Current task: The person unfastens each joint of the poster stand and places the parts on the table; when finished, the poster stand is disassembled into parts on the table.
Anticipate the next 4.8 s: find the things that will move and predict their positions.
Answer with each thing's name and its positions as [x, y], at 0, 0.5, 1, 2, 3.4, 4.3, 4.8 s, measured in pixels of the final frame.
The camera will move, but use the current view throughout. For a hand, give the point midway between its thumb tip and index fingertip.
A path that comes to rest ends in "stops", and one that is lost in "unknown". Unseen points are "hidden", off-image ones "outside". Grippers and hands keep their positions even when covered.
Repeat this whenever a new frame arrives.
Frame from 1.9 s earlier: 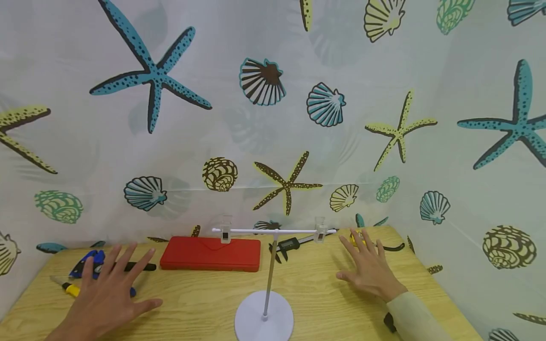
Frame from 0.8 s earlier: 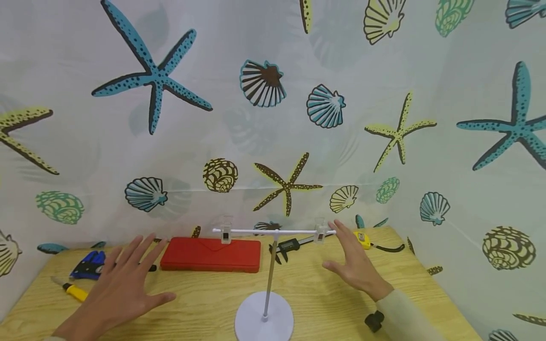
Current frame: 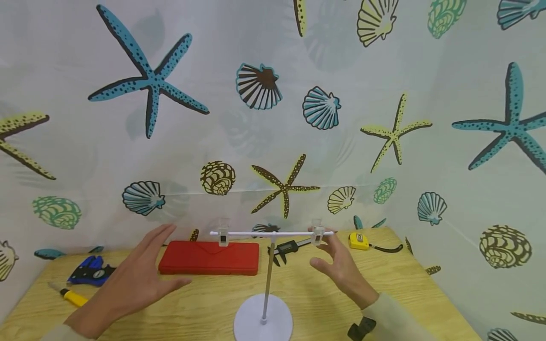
white plastic crossbar with two clear clips: [273, 234] [273, 234] [273, 234] [273, 234] [274, 235] [274, 236] [269, 214]
left hand: [182, 241] [197, 224] [221, 216] [254, 223] [258, 231] [256, 231] [254, 217]
right hand: [293, 232] [287, 233] [278, 233] [258, 235] stops

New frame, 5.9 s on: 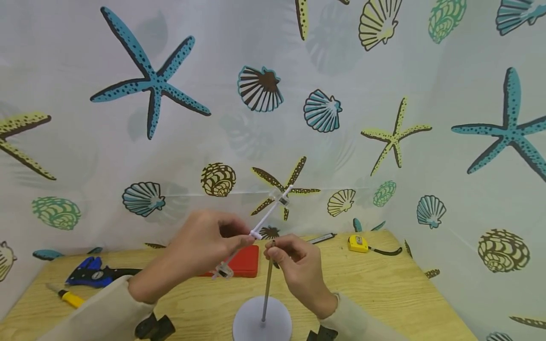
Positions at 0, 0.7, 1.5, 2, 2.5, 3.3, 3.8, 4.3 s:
white plastic crossbar with two clear clips: [254, 233] [242, 247] [231, 270] [227, 282] [224, 299] [221, 320] [221, 326] [222, 328]
left hand: [241, 234] [232, 245] [223, 264] [219, 276] [216, 289] [213, 307] [212, 317] [213, 321]

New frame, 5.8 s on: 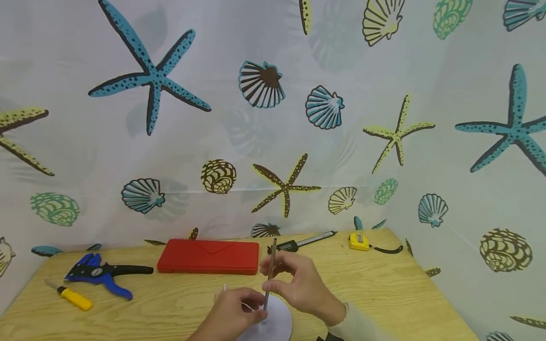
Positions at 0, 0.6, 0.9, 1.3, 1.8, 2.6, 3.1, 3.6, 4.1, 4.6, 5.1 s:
left hand: [254, 293] [255, 301] [254, 302] stops

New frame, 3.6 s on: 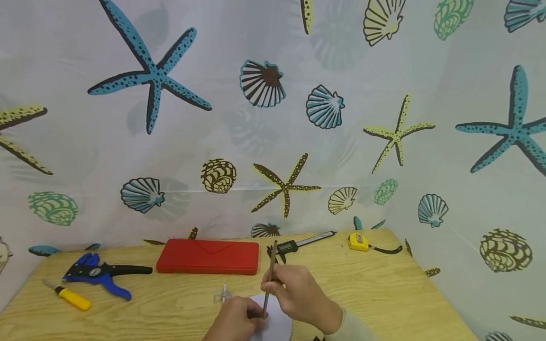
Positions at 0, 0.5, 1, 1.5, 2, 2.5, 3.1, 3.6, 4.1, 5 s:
thin metal rod: [270, 278] [271, 276] [270, 276] [270, 280] [271, 277] [272, 277] [271, 280] [274, 280] [312, 235] [303, 255]
right hand: [250, 274] [251, 270] [249, 270] [251, 271] [252, 269] [252, 268] [252, 268] [254, 267] [286, 229] [284, 235]

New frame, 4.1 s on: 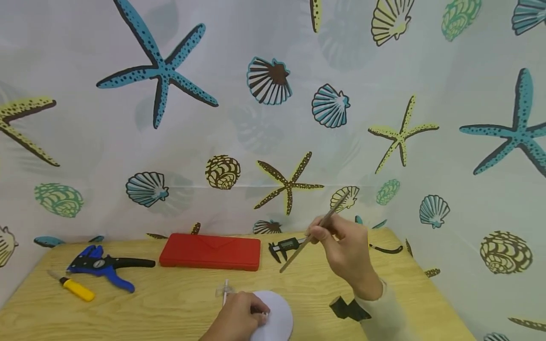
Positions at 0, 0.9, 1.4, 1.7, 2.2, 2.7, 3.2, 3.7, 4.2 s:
thin metal rod: [315, 232] [305, 251] [307, 269] [308, 281] [306, 291] [302, 297] [296, 302] stops
right hand: [289, 225] [287, 232] [288, 243] [287, 254] [284, 265] [279, 274] [277, 282] stops

